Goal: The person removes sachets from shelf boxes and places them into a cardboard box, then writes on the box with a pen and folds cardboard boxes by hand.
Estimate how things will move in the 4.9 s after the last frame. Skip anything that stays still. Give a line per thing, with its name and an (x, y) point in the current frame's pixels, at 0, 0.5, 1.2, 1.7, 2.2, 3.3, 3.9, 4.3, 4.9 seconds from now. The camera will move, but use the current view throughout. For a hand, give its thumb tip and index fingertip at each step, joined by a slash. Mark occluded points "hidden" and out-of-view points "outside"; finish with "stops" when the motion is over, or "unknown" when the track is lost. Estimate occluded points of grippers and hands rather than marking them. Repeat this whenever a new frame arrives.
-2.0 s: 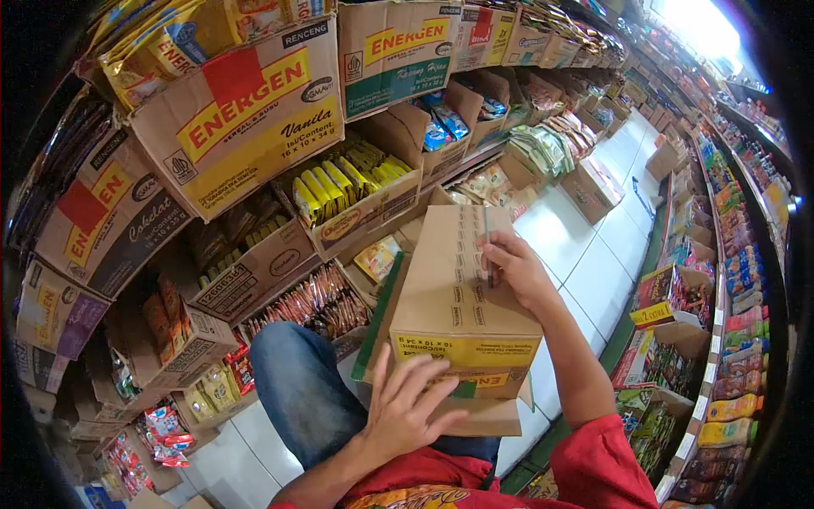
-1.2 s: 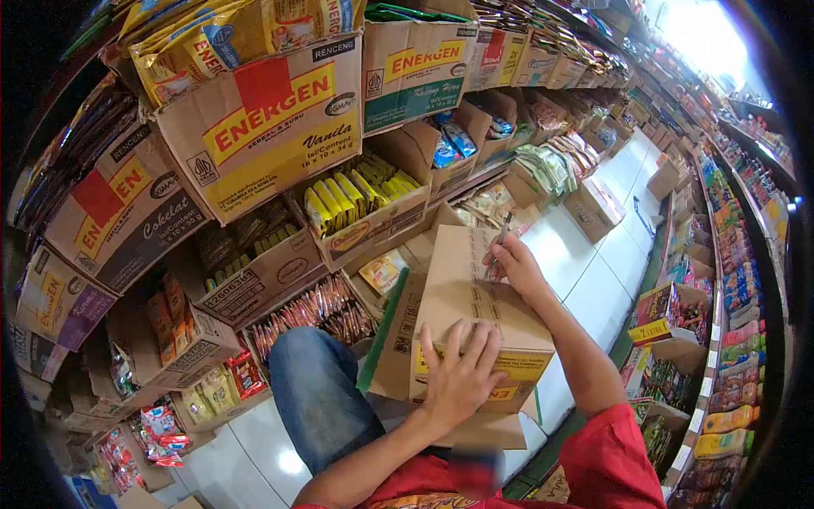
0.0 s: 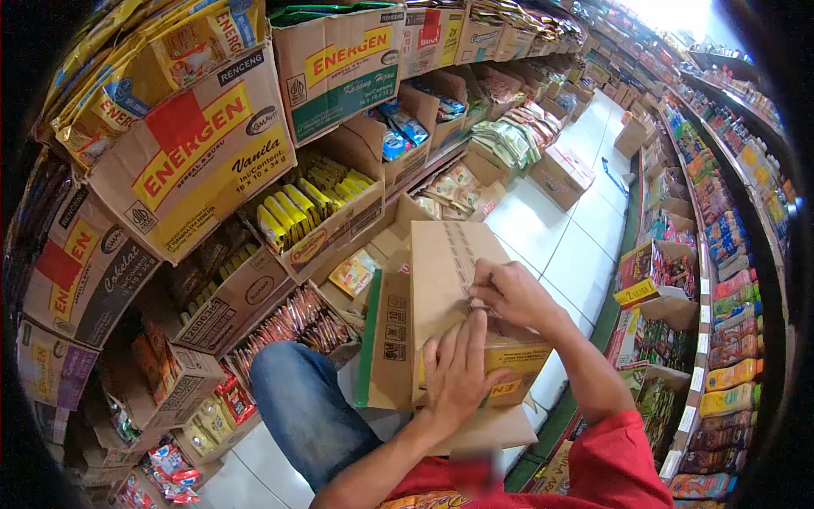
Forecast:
black pen: (476, 303) (540, 284) (533, 275) (532, 289) (540, 298) (487, 374) (529, 356) (527, 361) (508, 390)
left hand: (509, 371)/(480, 317) (503, 367)/(467, 311) (472, 358)/(489, 323) (474, 354)/(477, 323) (481, 320)/(463, 325) (492, 294)/(466, 314) (493, 299)/(474, 317) (492, 300)/(474, 320) (486, 296)/(472, 316)
right hand: (475, 286)/(485, 281) (527, 298)/(524, 312) (530, 269)/(521, 276) (518, 291)/(515, 294) (535, 294)/(526, 299) (466, 374)/(472, 364) (502, 350)/(507, 351) (497, 349)/(506, 350) (469, 374)/(472, 372)

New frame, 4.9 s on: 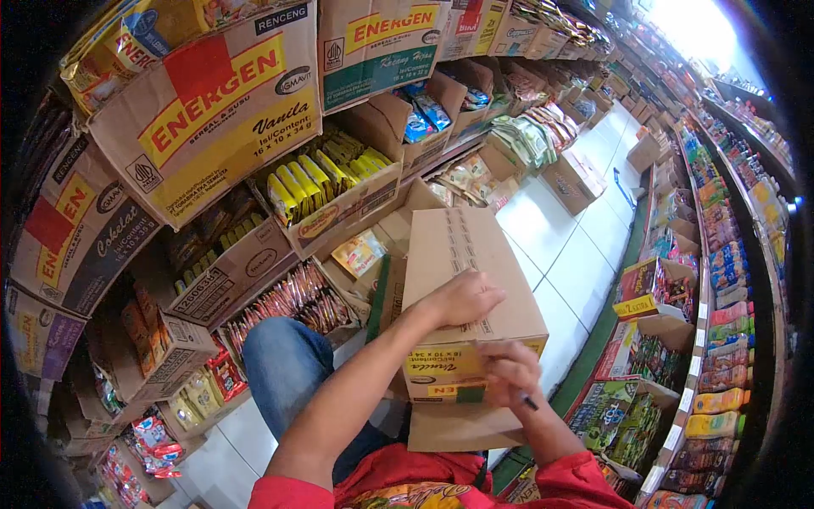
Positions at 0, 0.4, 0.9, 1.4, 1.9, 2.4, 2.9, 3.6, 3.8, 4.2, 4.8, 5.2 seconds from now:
Energen Vanila cardboard box: (467, 316) (467, 315) (466, 317) (473, 328) (480, 343) (485, 359) (487, 359) (487, 350) (488, 347) (488, 346) (496, 344) (475, 350)
black pen: (519, 392) (557, 363) (567, 313) (459, 242) (488, 266) (485, 264) (481, 245) (475, 237) (476, 238) (476, 236) (478, 239) (484, 235)
left hand: (502, 293)/(485, 312) (504, 291)/(481, 313) (498, 298)/(480, 306) (515, 341)/(494, 345) (516, 360)/(497, 363) (521, 372)/(501, 375) (523, 375)/(503, 375) (528, 375)/(508, 377) (531, 374)/(510, 375) (530, 375)/(511, 377) (536, 361)/(514, 369) (539, 351)/(516, 364)
right hand: (481, 371)/(484, 371) (531, 351)/(533, 350) (558, 301)/(549, 312) (450, 234)/(456, 242) (476, 264)/(477, 275) (475, 263)/(474, 271) (472, 242)/(471, 245) (467, 230)/(468, 238) (470, 230)/(471, 237) (470, 235)/(471, 238) (475, 233)/(471, 239) (477, 233)/(472, 237)

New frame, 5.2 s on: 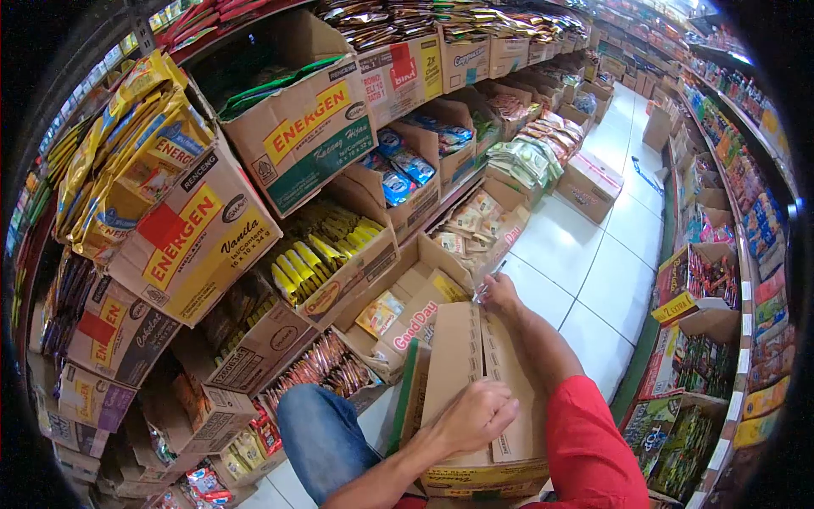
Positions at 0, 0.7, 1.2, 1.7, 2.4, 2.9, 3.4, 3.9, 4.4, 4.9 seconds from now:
black pen: (493, 276) (501, 282) (499, 278) (498, 277) (503, 277) (475, 277) (469, 290) (494, 301) (498, 301) (488, 300)
left hand: (516, 404)/(495, 418) (462, 369)/(454, 398) (542, 415)/(515, 400) (536, 412)/(510, 379) (522, 413)/(504, 355) (520, 414)/(504, 355) (516, 410)/(500, 353) (509, 411)/(506, 375) (514, 411)/(513, 373) (507, 416)/(505, 377)
right hand: (485, 276)/(482, 281) (493, 281)/(491, 286) (492, 281)/(492, 286) (491, 277)/(492, 281) (494, 278)/(491, 283) (471, 277)/(477, 280) (465, 296)/(467, 293) (491, 306)/(490, 307) (490, 304)/(490, 306) (479, 303)/(485, 306)

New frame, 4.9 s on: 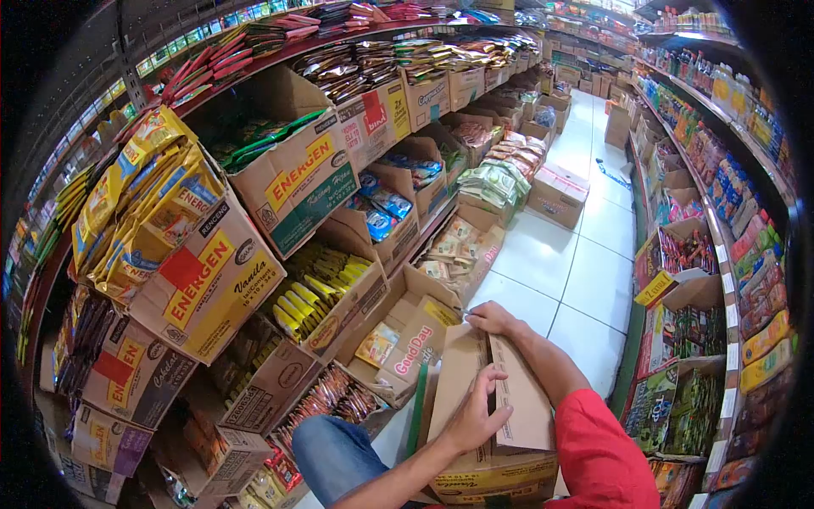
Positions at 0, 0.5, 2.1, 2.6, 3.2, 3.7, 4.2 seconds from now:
Energen Vanila cardboard box: (490, 414) (484, 410) hidden hidden (485, 418) (466, 424) (470, 415)
black pen: (476, 314) (496, 261) hidden hidden hidden hidden hidden
left hand: (509, 407)/(501, 373) (529, 402)/(518, 361) unknown
right hand: (468, 318)/(474, 320) (488, 269)/(489, 285) unknown

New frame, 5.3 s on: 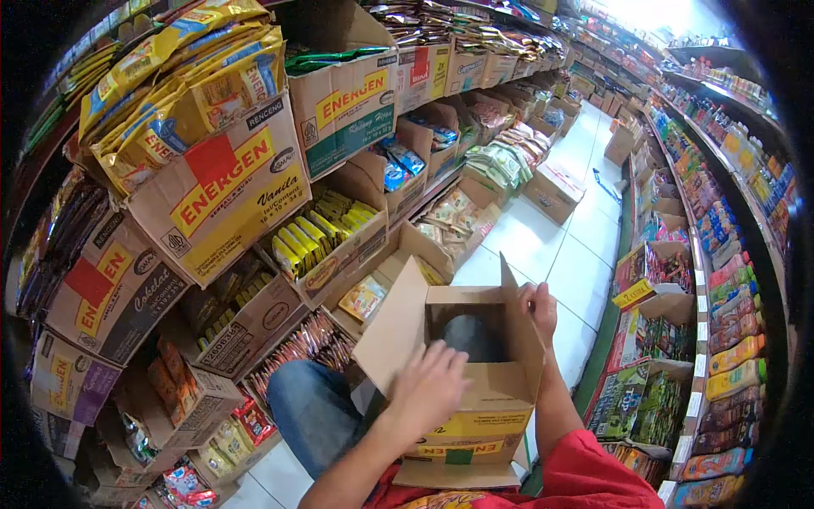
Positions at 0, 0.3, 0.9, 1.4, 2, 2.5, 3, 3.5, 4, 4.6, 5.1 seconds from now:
Energen Vanila cardboard box: (464, 369) (470, 369) (515, 306) (448, 310) (394, 319) (470, 336) (466, 331) (480, 316) (464, 299) (480, 309) (491, 300)
plain square cardboard sheet: hidden hidden hidden hidden hidden hidden hidden (438, 361) (438, 361) (435, 361) (415, 399)
left hand: (471, 381)/(461, 358) (493, 378)/(463, 347) (452, 481)/(448, 471) (437, 305)/(346, 231) (461, 231)/(435, 206) (386, 298)/(397, 274) (480, 386)/(473, 383) (502, 421)/(502, 416) (444, 382)/(430, 362) (427, 360)/(430, 343) (409, 400)/(413, 374)
right hand: (547, 282)/(524, 311) (578, 293)/(548, 321) (698, 322)/(644, 319) (451, 478)/(483, 431) (413, 445)/(432, 426) (572, 333)/(585, 325) (532, 366)/(527, 323) (518, 373)/(514, 345) (521, 325)/(522, 317) (512, 328)/(518, 322) (524, 328)/(526, 317)

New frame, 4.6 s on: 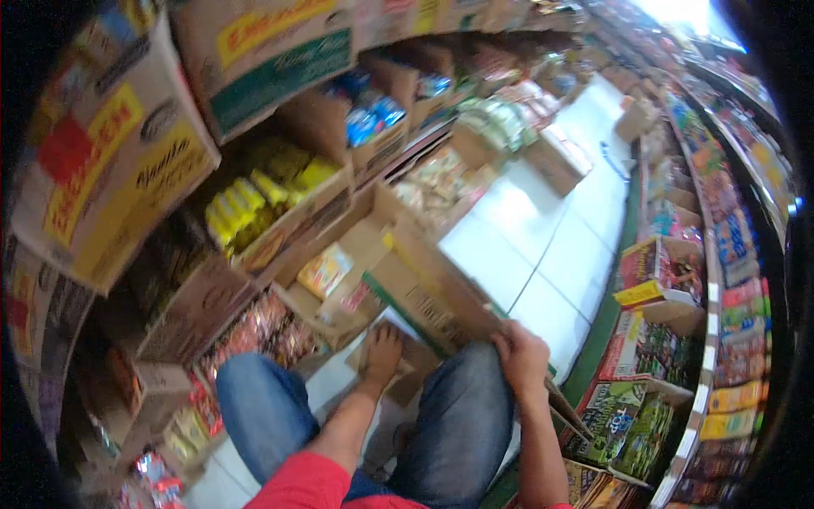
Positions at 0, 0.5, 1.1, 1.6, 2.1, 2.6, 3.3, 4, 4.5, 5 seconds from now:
Energen Vanila cardboard box: (458, 305) (471, 304) (452, 244) (437, 248) (429, 249) (431, 258) (466, 324) (456, 328) (449, 325) (459, 327)
plain square cardboard sheet: (401, 359) (372, 404) (364, 407) (448, 481) (546, 502) (513, 480) (478, 459) (475, 405) (462, 405) hidden
left hand: (396, 347)/(400, 328) (372, 394)/(378, 364) (363, 374)/(345, 355) (386, 407)/(382, 387) (485, 429)/(495, 416) (457, 411)/(463, 398) (438, 408)/(430, 376) (488, 417)/(475, 403) (500, 424)/(504, 403) (507, 441)/(511, 419)
right hand: (497, 334)/(505, 327) (511, 345)/(516, 330) (467, 333)/(486, 285) (497, 324)/(496, 298) (531, 306)/(524, 289) (537, 311)/(530, 298) (455, 369)/(472, 347) (467, 364)/(478, 340) (445, 366)/(460, 351) (411, 377)/(434, 362)

